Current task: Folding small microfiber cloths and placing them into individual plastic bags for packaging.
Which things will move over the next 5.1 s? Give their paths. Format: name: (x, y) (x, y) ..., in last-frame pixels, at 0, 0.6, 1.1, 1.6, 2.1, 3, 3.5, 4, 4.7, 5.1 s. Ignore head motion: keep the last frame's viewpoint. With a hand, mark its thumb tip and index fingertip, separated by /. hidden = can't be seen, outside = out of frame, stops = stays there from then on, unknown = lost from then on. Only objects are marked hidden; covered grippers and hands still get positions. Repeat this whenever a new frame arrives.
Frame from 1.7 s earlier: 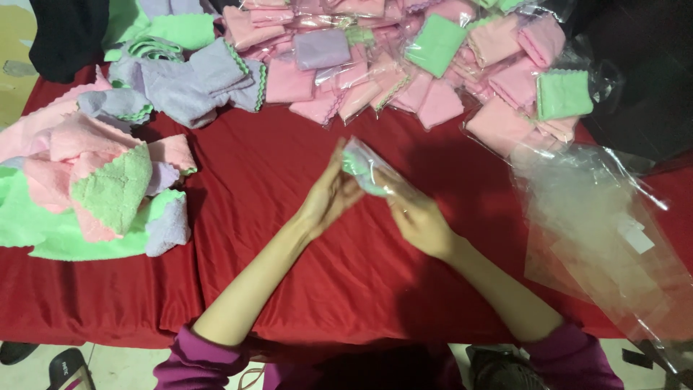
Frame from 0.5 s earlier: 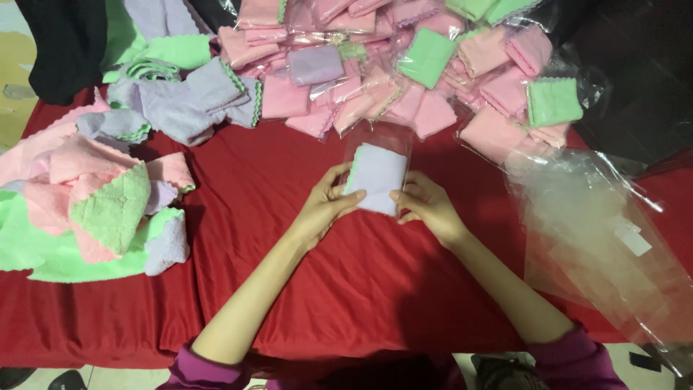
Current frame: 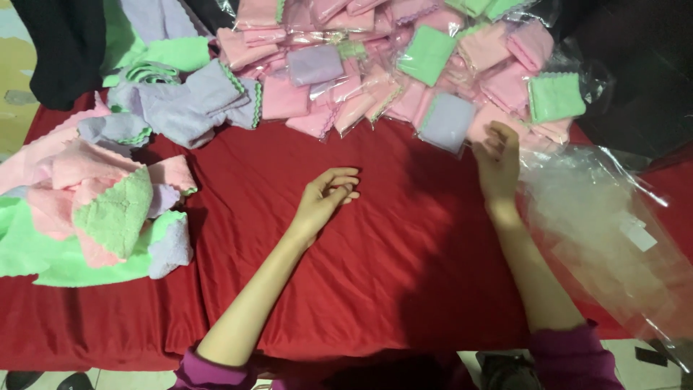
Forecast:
green and lavender cloth: (114, 130) (114, 130) (114, 130) (126, 122) (114, 61) (349, 217) (400, 230) (409, 225) (358, 225) (372, 218)
left hand: (350, 188)/(356, 171) (241, 139)/(245, 133) (85, 144)/(74, 131) (140, 120)/(137, 118) (84, 35)/outside (403, 216)/(398, 211) (381, 190)/(374, 198) (308, 207)/(312, 201) (303, 249)/(312, 216) (317, 213)/(315, 186)
right hand: (476, 143)/(495, 123) (388, 208)/(378, 184) (391, 210)/(379, 185) (390, 209)/(378, 184) (390, 207)/(378, 184) (392, 216)/(399, 205) (422, 192)/(419, 181) (469, 163)/(473, 168) (440, 226)/(426, 214) (439, 210)/(429, 199)

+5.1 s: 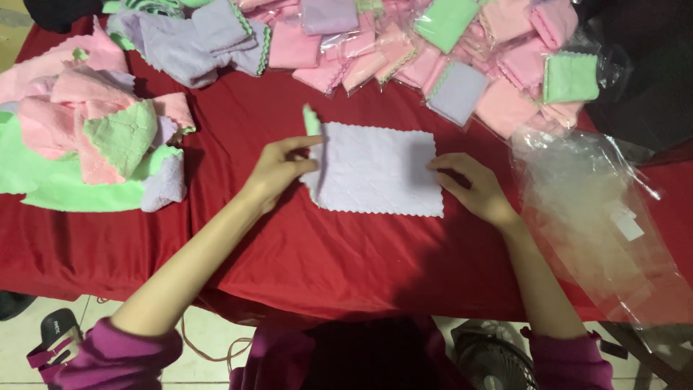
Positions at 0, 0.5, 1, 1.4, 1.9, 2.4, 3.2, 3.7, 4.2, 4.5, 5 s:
green and lavender cloth: (374, 169) (392, 170) (392, 171) (389, 170) (390, 173) (364, 171) (393, 171) (389, 173) (387, 173) (379, 172) (359, 169)
left hand: (316, 168)/(317, 141) (385, 183)/(390, 155) (372, 171)/(368, 134) (357, 211)/(351, 148) (356, 216)/(349, 145) (344, 148)/(352, 133) (363, 181)/(361, 143) (358, 209)/(349, 144) (352, 209)/(343, 143) (354, 208)/(342, 140) (330, 184)/(336, 127)
right hand: (439, 177)/(431, 166) (439, 178)/(432, 167) (436, 180)/(431, 170) (432, 186)/(429, 171) (425, 176)/(439, 174) (363, 154)/(365, 144) (449, 185)/(457, 168) (443, 198)/(437, 185) (432, 181)/(439, 164) (409, 166)/(412, 144) (346, 186)/(345, 139)

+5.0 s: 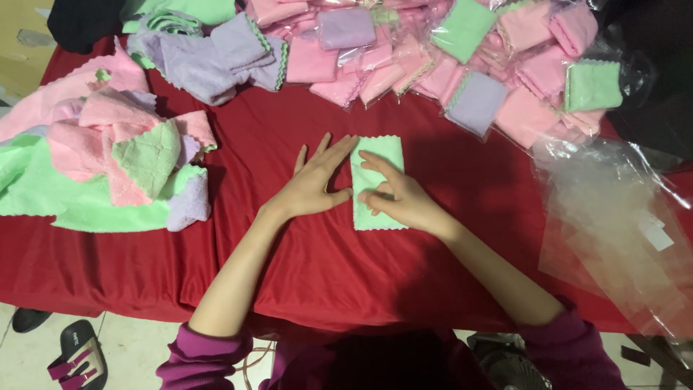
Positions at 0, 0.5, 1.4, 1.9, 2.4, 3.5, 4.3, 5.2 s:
green and lavender cloth: (379, 182) (379, 181) (380, 163) (381, 154) (382, 153) (385, 157) (385, 157) (396, 175)
clear plastic bag: hidden hidden hidden hidden hidden (609, 196) (368, 124) (346, 120)
left hand: (350, 197)/(356, 140) (364, 199)/(369, 169) (366, 169)/(352, 179) (367, 149)/(352, 151) (372, 159)/(372, 134) (342, 132)/(343, 121) (370, 139)/(377, 125) (348, 118)/(351, 109)
right hand: (367, 200)/(364, 152) (387, 202)/(382, 167) (410, 159)/(406, 161) (399, 143)/(407, 147) (377, 177)/(379, 143) (622, 168)/(630, 168) (424, 141)/(422, 127) (395, 159)/(394, 149)

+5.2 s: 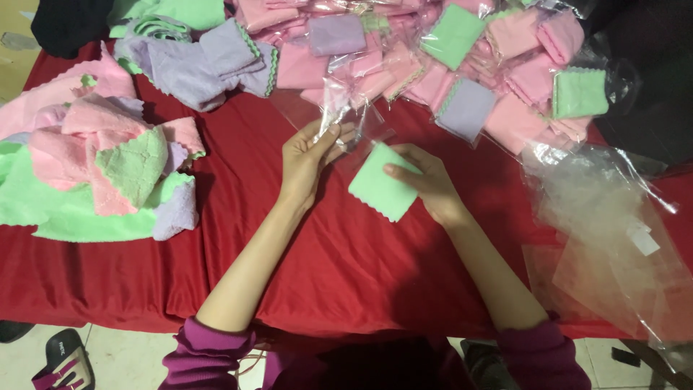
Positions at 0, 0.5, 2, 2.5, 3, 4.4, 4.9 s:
green and lavender cloth: (386, 182) (390, 187) (390, 163) (393, 156) (396, 153) (379, 142) (380, 140)
clear plastic bag: (336, 128) (350, 131) (356, 127) (358, 129) (365, 135) (363, 136) (376, 137)
left hand: (338, 126)/(340, 117) (353, 139)/(356, 128) (359, 140)/(364, 125) (372, 141)/(374, 133) (389, 165)/(384, 140) (346, 138)/(348, 122) (338, 124)/(342, 110)
right hand: (385, 167)/(384, 156) (392, 168)/(408, 143) (388, 155)/(374, 148) (395, 158)/(383, 146) (392, 163)/(385, 148) (403, 161)/(395, 156) (399, 156)/(391, 144)

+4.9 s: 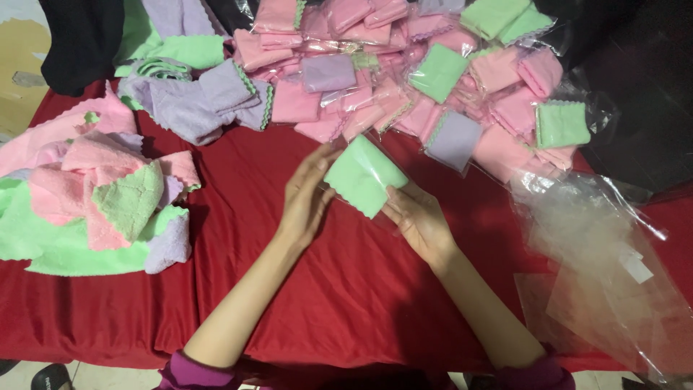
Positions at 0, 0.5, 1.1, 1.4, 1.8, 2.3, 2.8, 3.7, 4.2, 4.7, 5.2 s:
green and lavender cloth: (365, 177) (366, 177) (329, 155) (364, 178) (505, 85) stops
clear plastic bag: (361, 173) (366, 175) (343, 151) (372, 172) (507, 85) stops
green and lavender cloth: (252, 107) (252, 107) (252, 107) (252, 107) (252, 107) (252, 107) (252, 107) (241, 103) (180, 102) (369, 207) (359, 235)
left hand: (326, 160)/(331, 145) (340, 169)/(344, 155) (317, 164)/(316, 152) (357, 191)/(344, 175) (330, 185)/(331, 178) (325, 188)/(323, 177) (208, 147)/(202, 142) (226, 104)/(224, 107) (243, 78)/(235, 93) (396, 191)/(390, 192) (362, 197)/(351, 201)
right hand: (386, 189)/(379, 177) (386, 186)/(378, 180) (422, 166)/(407, 155) (375, 193)/(379, 197) (538, 88)/(554, 89) (384, 199)/(388, 179) (383, 203)/(383, 182) (384, 203)/(383, 181) (385, 202)/(383, 182) (389, 199)/(400, 176) (380, 206)/(381, 176)

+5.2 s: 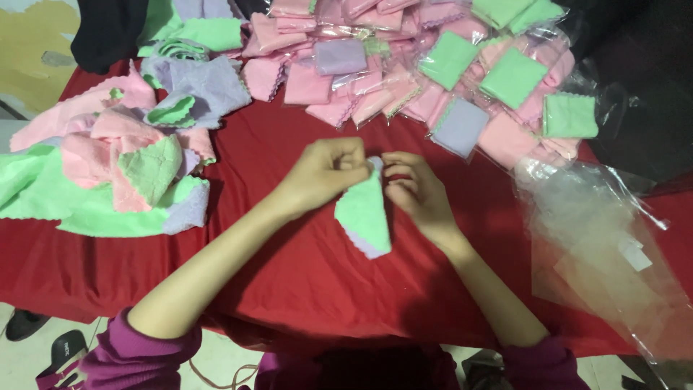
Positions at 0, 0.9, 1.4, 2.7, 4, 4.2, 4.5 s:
green and lavender cloth: (365, 209) (386, 231) (367, 164) (398, 188) (399, 191) (394, 191) (375, 190)
left hand: (369, 174)/(359, 178) (293, 199)/(284, 196) (308, 198)/(309, 185) (390, 193)/(392, 165) (370, 212)/(357, 157) (364, 223)/(354, 162) (362, 204)/(351, 156)
right hand: (386, 185)/(388, 157) (464, 205)/(454, 198) (443, 199)/(437, 186) (438, 208)/(437, 199) (445, 188)/(453, 178) (424, 183)/(440, 183) (382, 163)/(393, 158)

